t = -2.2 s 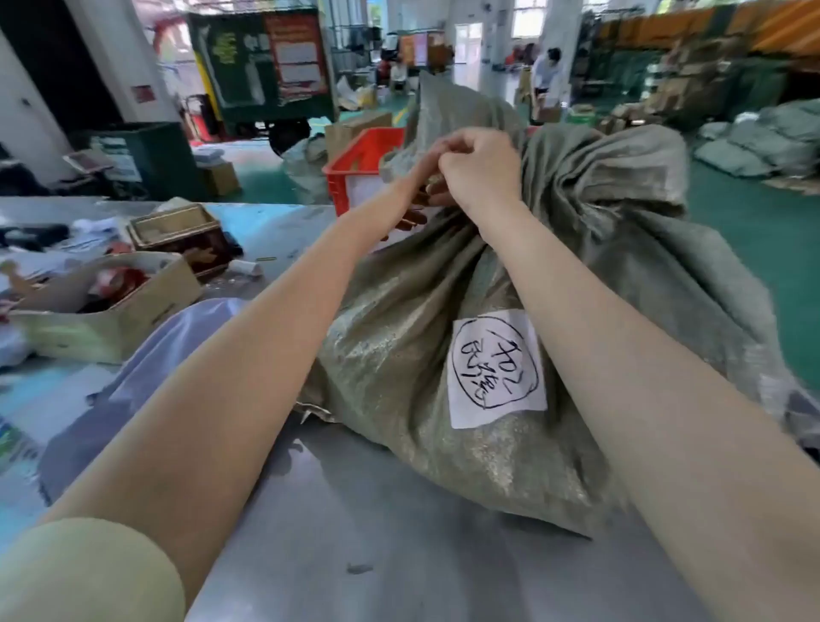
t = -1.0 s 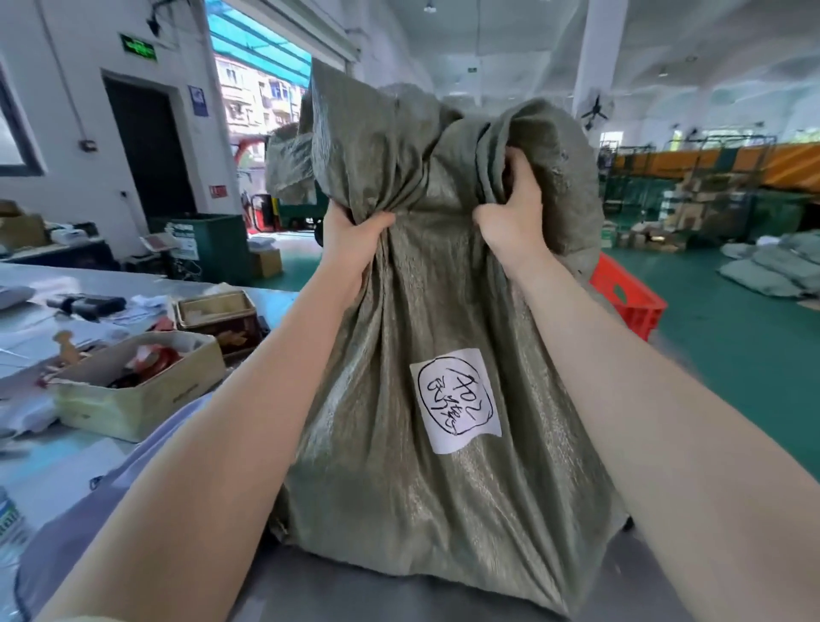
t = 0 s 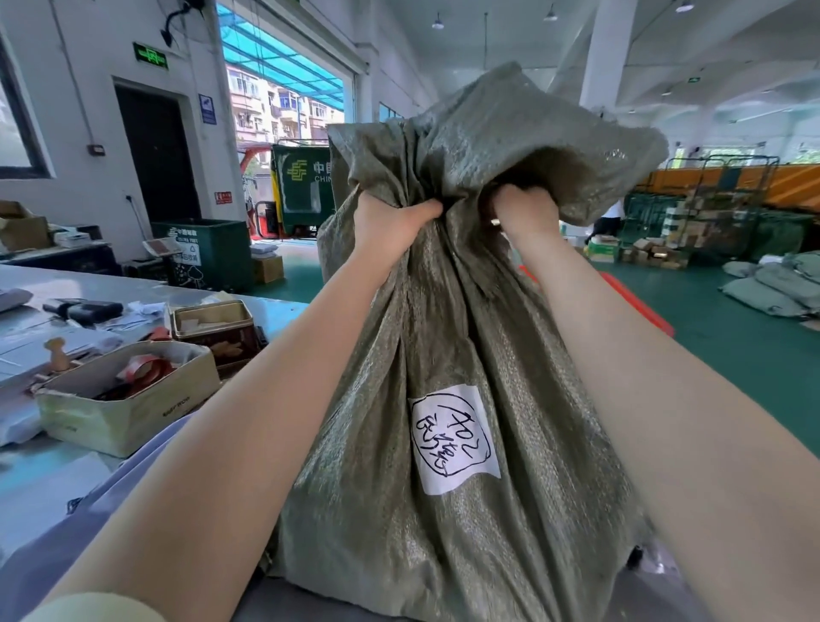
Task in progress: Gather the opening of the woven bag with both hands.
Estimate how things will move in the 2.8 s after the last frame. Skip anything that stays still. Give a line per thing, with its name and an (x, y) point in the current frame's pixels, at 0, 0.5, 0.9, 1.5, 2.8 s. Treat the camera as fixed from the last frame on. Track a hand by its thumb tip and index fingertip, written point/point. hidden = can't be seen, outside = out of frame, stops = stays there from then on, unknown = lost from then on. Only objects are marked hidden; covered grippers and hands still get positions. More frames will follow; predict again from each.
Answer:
gray-green woven bag: (455, 365) (442, 367) (442, 362) (431, 365) (422, 364)
left hand: (442, 203)/(412, 189) (446, 202)/(413, 179) (418, 168)/(388, 167) (405, 195)/(385, 178) (394, 177)/(414, 190)
right hand: (487, 184)/(488, 194) (444, 247)/(431, 251) (469, 151)/(467, 159) (415, 196)/(408, 208) (386, 190)/(385, 196)

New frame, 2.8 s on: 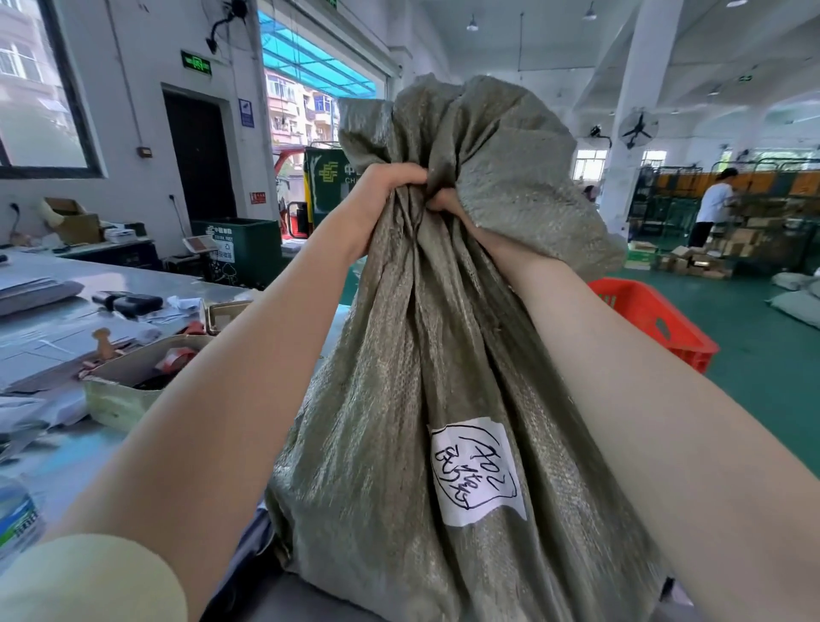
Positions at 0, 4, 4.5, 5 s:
gray-green woven bag: (448, 372) hidden (538, 605) (539, 593)

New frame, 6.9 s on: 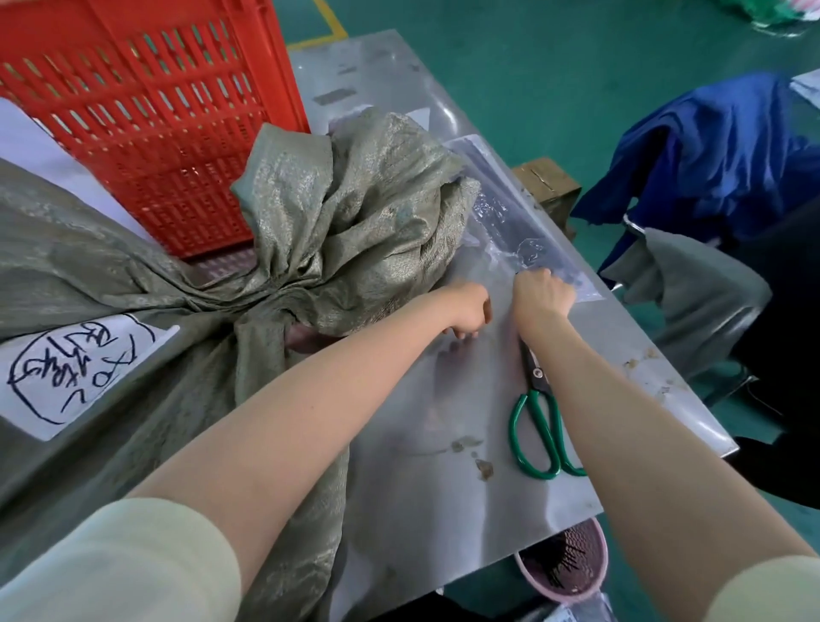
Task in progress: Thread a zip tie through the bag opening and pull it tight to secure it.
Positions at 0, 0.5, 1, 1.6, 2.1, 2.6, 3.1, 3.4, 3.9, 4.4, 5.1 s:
gray-green woven bag: (173, 359) (173, 359) (173, 359) (173, 359) (173, 359) outside (25, 406) (9, 400) (33, 396) stops
black zip tie: hidden hidden (499, 307) (450, 352) (447, 418) (403, 407) (362, 420) (359, 427) (359, 423) (171, 204) (326, 335)
left hand: (468, 321)/(485, 323) (474, 323)/(490, 333) (494, 273)/(502, 292) (429, 377)/(429, 380) (411, 366)/(413, 359) (331, 299)/(305, 264) (296, 315)/(245, 258) (265, 308)/(263, 305) (215, 282)/(220, 279) (179, 243)/(166, 220) (344, 320)/(312, 343)
right hand: (536, 297)/(530, 278) (540, 295)/(535, 279) (496, 305)/(498, 312) (472, 309)/(472, 318) (427, 383)/(430, 387) (365, 400)/(366, 407) (312, 347)/(301, 350) (286, 327)/(278, 332) (270, 334)/(270, 337) (320, 335)/(311, 337) (341, 338)/(331, 318)

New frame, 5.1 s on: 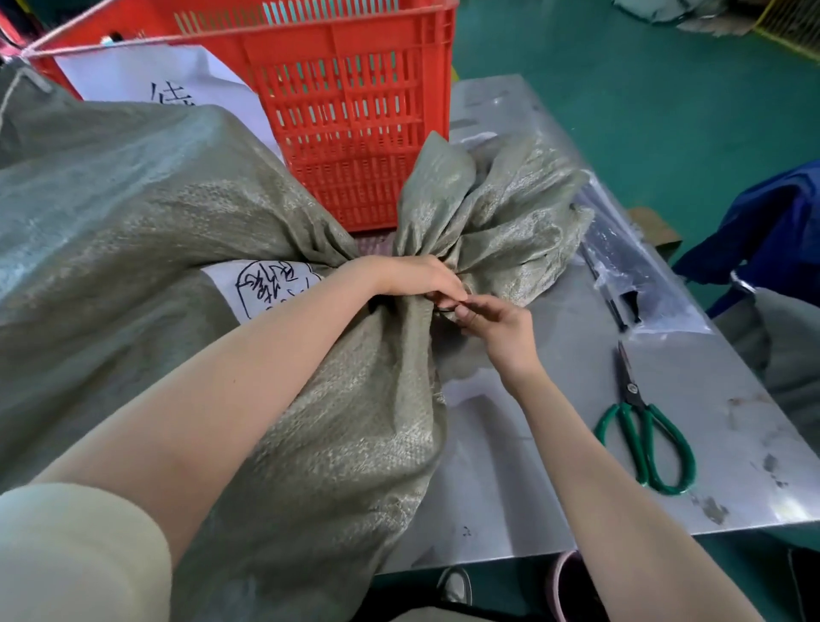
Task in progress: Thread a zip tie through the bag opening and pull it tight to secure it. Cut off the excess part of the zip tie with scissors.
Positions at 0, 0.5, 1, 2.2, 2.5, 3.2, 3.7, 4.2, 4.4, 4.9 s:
gray-green woven bag: (231, 308) (231, 308) (231, 308) (231, 308) (233, 301) (225, 299) (238, 297) (252, 301) (229, 296) (229, 296)
black zip tie: (448, 305) (459, 317) (456, 323) (447, 325) (436, 339) (419, 317) (429, 330) (470, 382) (508, 381) (494, 378)
green-handled scissors: (638, 417) (638, 417) (638, 417) (638, 417) (638, 417) (638, 417) (638, 417) (638, 417) (638, 417) (581, 390)
left hand: (467, 295)/(443, 305) (465, 308)/(453, 316) (456, 315)/(448, 322) (442, 331)/(452, 328) (427, 330)/(437, 325) (419, 318)/(420, 306) (401, 301)/(401, 292) (436, 337)/(451, 342) (495, 357)/(509, 365) (476, 353)/(488, 362)
right hand: (457, 313)/(452, 294) (448, 333)/(467, 328) (444, 340)/(463, 332) (444, 321)/(445, 340) (446, 356)/(456, 370) (416, 311)/(413, 329) (460, 348)/(455, 367) (520, 373)/(513, 386) (584, 396)/(585, 377) (573, 397)/(591, 393)

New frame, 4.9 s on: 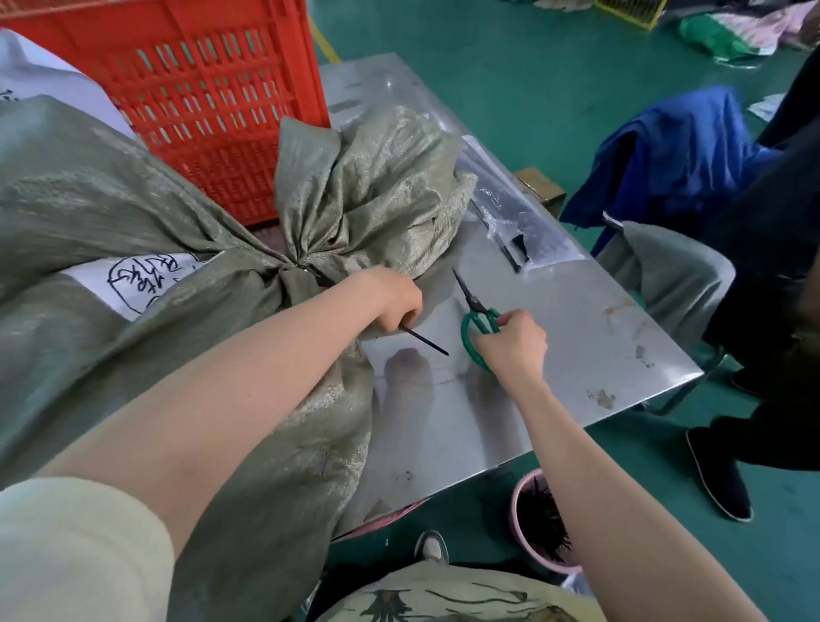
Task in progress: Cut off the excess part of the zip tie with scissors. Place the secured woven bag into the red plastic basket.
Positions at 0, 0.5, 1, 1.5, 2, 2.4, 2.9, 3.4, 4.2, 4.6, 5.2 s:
gray-green woven bag: (179, 295) (179, 295) (179, 295) (179, 295) (179, 295) (179, 295) (179, 295) (179, 295) (179, 295) (115, 316) (108, 330)
black zip tie: (413, 333) (311, 263) (305, 174) (269, 159) (282, 167) (300, 169) (305, 149) (481, 281) (481, 291) stops
green-handled scissors: (482, 321) (448, 302) (395, 295) (384, 276) (364, 270) (359, 272) (400, 275) (522, 315) (536, 322) stops
left hand: (391, 313)/(406, 321) (307, 259)/(314, 258) (312, 238)/(297, 248) (299, 220)/(290, 221) (300, 229)/(294, 232) (302, 227)/(303, 226) (324, 217)/(321, 222) (460, 331)/(452, 337) (410, 299)/(404, 308) (274, 239)/(257, 222) (177, 152)/(164, 170)
right hand: (483, 334)/(499, 328) (425, 300)/(455, 318) (375, 310)/(411, 306) (367, 296)/(395, 275) (348, 293)/(383, 271) (359, 277)/(385, 270) (400, 277)/(425, 277) (520, 319)/(546, 335) (460, 305)/(461, 301) (264, 273)/(275, 315) (261, 219)/(264, 213)

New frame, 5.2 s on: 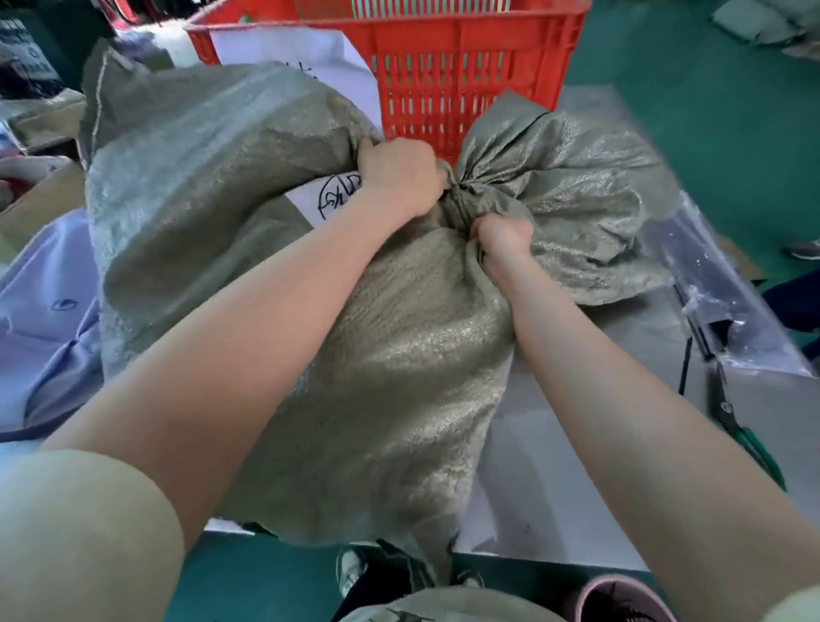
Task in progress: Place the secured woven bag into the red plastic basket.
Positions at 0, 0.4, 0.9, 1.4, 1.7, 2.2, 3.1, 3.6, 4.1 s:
gray-green woven bag: (327, 289) (357, 221) (402, 160) (419, 77) (390, 29) outside outside outside outside
left hand: (436, 158)/(413, 169) outside outside outside outside unknown
right hand: (472, 231)/(472, 225) (442, 103)/(423, 67) outside outside outside outside unknown

